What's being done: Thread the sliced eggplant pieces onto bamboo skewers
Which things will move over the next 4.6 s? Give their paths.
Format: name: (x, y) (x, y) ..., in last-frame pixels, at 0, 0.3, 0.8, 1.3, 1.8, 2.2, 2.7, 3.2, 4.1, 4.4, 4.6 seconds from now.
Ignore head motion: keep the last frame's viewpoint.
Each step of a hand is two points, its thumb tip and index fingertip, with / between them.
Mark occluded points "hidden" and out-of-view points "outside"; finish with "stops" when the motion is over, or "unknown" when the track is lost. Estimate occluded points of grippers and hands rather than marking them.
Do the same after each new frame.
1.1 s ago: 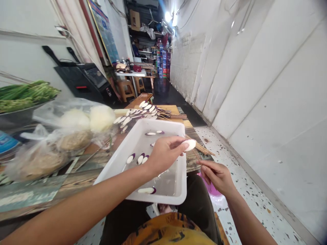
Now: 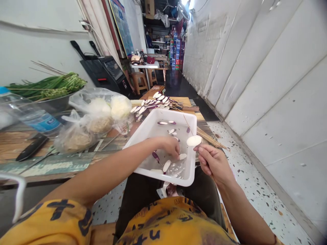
left hand: (177, 158)/(175, 157) (178, 147)/(175, 148) (181, 121)/(182, 125) (180, 115)/(178, 118) (180, 118)/(180, 117) (180, 119)/(180, 119) (183, 120)/(184, 114) (181, 119)/(183, 119) (184, 119)/(184, 120) stops

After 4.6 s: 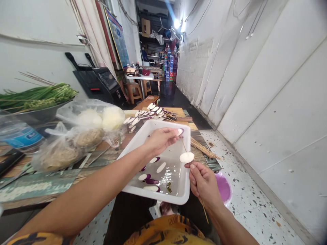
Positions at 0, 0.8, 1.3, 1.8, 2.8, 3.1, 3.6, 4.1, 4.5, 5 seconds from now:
bamboo skewer: (191, 165) (191, 158) (201, 153) (196, 157) (192, 162) (192, 162) (191, 164) stops
large oval eggplant slice: (187, 158) (189, 150) (199, 146) (193, 151) (188, 156) (188, 156) stops
oval eggplant slice: (179, 132) (187, 142) (196, 139) (190, 143) (185, 148) (185, 149) stops
oval eggplant slice: hidden hidden hidden hidden (170, 133) (173, 131) (175, 129) stops
left hand: (179, 132)/(180, 132) (190, 141)/(187, 144) (161, 135)/(165, 135) (169, 144)/(168, 145) (173, 131)/(173, 131) (174, 134)/(176, 129) (173, 130)/(175, 130) stops
right hand: (190, 164)/(186, 167) (191, 156)/(188, 159) (201, 153)/(197, 155) (195, 158)/(192, 159) (192, 161)/(189, 164) (192, 162)/(189, 166) stops

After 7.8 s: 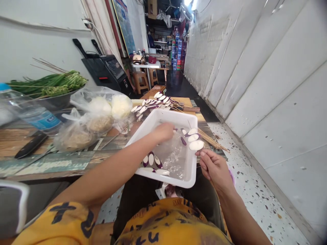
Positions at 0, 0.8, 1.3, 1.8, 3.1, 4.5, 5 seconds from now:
purple-edged eggplant slice: hidden (182, 121) (183, 121) (183, 120) (186, 124) (191, 128) (187, 130)
left hand: (176, 135)/(175, 137) (181, 121)/(184, 121) (181, 121)/(183, 121) (182, 120)/(184, 119) (187, 124)/(186, 125) (178, 123)/(177, 121) (183, 125)/(180, 121)

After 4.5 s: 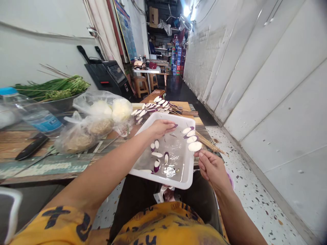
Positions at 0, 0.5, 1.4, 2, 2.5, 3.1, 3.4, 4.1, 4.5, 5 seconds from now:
purple-tipped eggplant slice: (173, 126) (178, 124) (178, 123) (180, 123) (181, 124) (181, 123) (182, 123) (182, 126) (183, 130) (181, 125)
left hand: (176, 126)/(175, 124) (180, 127)/(178, 124) (182, 124)/(178, 124) (179, 123)/(183, 124) (179, 124)/(184, 124) (180, 123)/(183, 123) (181, 123)/(184, 124) (183, 126)/(184, 126) (185, 130)/(184, 131) (185, 122)/(185, 125)

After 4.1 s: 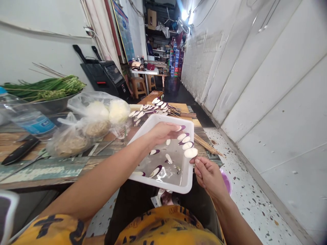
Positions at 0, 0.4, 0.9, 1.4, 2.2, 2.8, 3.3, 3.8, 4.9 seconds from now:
bamboo skewer: (194, 159) (195, 160) (192, 155) (195, 146) (185, 129) (181, 137) (181, 140) (179, 141) (194, 143)
large oval eggplant slice: (191, 153) (192, 154) (189, 150) (194, 139) (182, 122) (179, 132) (179, 134) (176, 136) (192, 137)
oval eggplant slice: (188, 146) (188, 147) (186, 142) (192, 131) (179, 110) (176, 124) (176, 127) (173, 129) (189, 129)
oval eggplant slice: (185, 140) (186, 140) (184, 136) (191, 125) (176, 103) (173, 113) (173, 116) (172, 123) (188, 124)
purple-edged eggplant slice: (182, 137) (183, 138) (181, 133) (188, 121) (173, 101) (170, 109) (169, 111) (167, 115) (184, 120)
purple-tipped eggplant slice: (181, 128) (182, 133) (180, 128) (187, 116) (172, 96) (168, 104) (168, 107) (164, 110) (183, 114)
left hand: (182, 128)/(184, 128) (184, 133)/(183, 134) (184, 124)/(184, 128) (192, 133)/(195, 133) (179, 111)/(183, 114) (177, 112)/(179, 116) (175, 112)/(177, 114) (173, 110)/(175, 114) (154, 143)/(153, 140)
right hand: (195, 159)/(191, 163) (196, 159)/(192, 164) (193, 155)/(190, 160) (197, 152)/(193, 152) (184, 130)/(180, 134) (181, 137)/(178, 141) (181, 140)/(177, 144) (179, 142)/(176, 146) (195, 144)/(190, 148)

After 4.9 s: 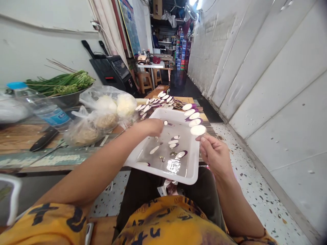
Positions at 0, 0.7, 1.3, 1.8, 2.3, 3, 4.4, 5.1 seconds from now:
bamboo skewer: (201, 136) (196, 139) (198, 143) (197, 150) (196, 150) (196, 151) (197, 143) hidden
large oval eggplant slice: (198, 130) (194, 133) (195, 137) (194, 145) (192, 145) (192, 146) (194, 139) hidden
oval eggplant slice: (195, 122) (191, 125) (192, 130) (190, 138) (189, 137) (188, 139) (191, 131) hidden
oval eggplant slice: (194, 116) (189, 119) (190, 124) (187, 132) (186, 132) (186, 133) (188, 126) hidden
purple-edged eggplant slice: (191, 112) (186, 115) (186, 120) (184, 129) (183, 129) (183, 130) (184, 123) hidden
purple-tipped eggplant slice: (189, 107) (184, 110) (184, 116) (181, 124) (180, 124) (180, 125) (182, 119) hidden
small eggplant slice: hidden hidden (175, 123) (177, 114) (177, 114) (177, 114) (180, 115) hidden
left hand: (160, 136)/(159, 133) (153, 159)/(155, 153) (179, 125)/(180, 126) (176, 115)/(178, 114) (175, 116)/(177, 116) (175, 116)/(178, 116) (169, 114)/(171, 113) (180, 143)/(178, 145)
right hand: (201, 138)/(196, 141) (197, 139)/(193, 142) (199, 143)/(195, 147) (198, 151)/(193, 155) (197, 150)/(193, 155) (196, 151)/(192, 156) (199, 145)/(196, 151) (169, 101)/(168, 104)

